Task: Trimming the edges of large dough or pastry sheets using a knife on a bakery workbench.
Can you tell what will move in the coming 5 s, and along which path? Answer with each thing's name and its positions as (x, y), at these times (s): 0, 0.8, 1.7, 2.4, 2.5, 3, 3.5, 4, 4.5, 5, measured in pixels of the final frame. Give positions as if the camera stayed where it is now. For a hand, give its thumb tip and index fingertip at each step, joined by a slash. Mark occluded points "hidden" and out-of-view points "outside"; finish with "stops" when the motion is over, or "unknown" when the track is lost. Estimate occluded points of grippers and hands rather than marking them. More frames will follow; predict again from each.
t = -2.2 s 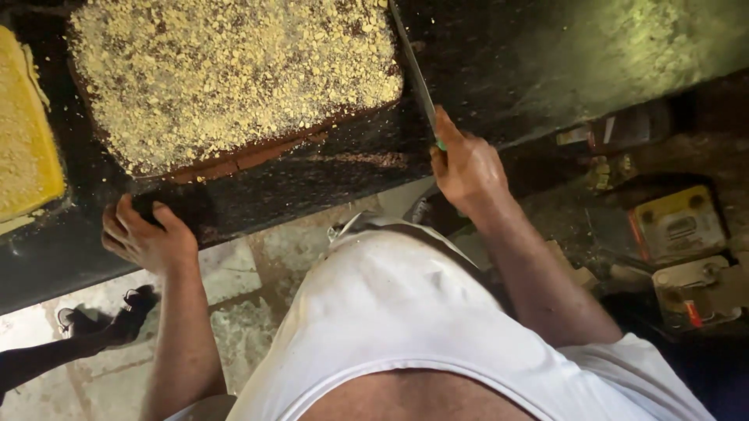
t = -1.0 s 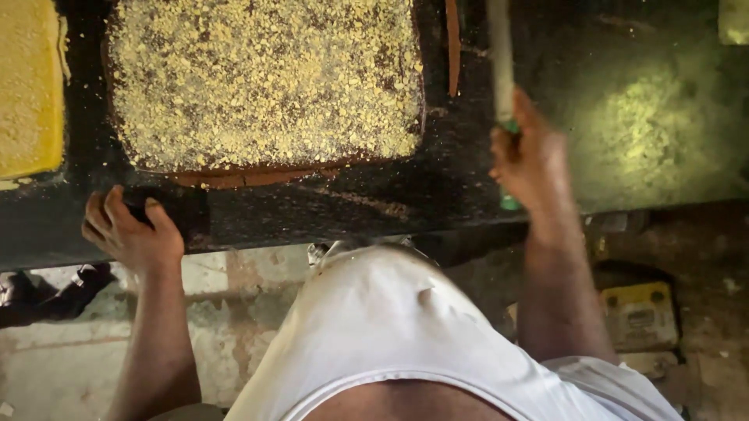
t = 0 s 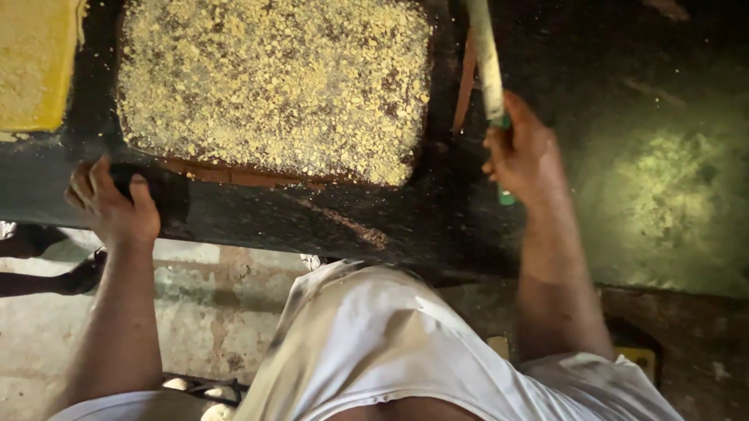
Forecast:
long knife with green handle: (491, 82) (418, 148) (409, 154) (405, 176) (408, 184) (447, 164) (465, 32) outside outside outside
left hand: (137, 183)/(109, 166) (131, 181)/(98, 162) (136, 185)/(102, 163) (138, 184)/(107, 162) (139, 184)/(108, 162) (138, 182)/(101, 161) (136, 187)/(92, 166) (128, 184)/(87, 160) (129, 183)/(85, 156) (126, 179)/(83, 153)
right hand: (491, 133)/(501, 93) (409, 197)/(426, 165) (397, 203)/(419, 173) (394, 230)/(416, 195) (400, 235)/(426, 199) (433, 221)/(454, 185) (493, 104)/(501, 75) outside outside outside

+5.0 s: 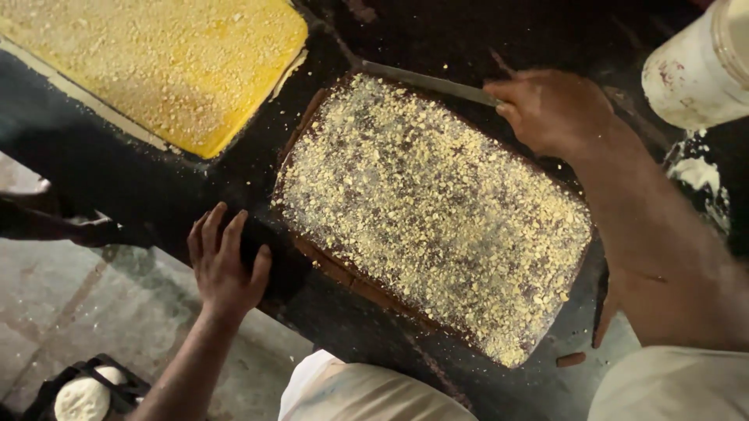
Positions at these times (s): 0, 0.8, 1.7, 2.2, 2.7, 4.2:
long knife with green handle: (447, 88) (491, 113) (532, 136) (522, 132) (529, 140) (578, 180)
right hand: (498, 109)/(489, 87) (540, 143)/(530, 119) (587, 171)/(576, 148) (575, 166)/(561, 145) (587, 175)/(572, 155) (641, 228)/(630, 206)

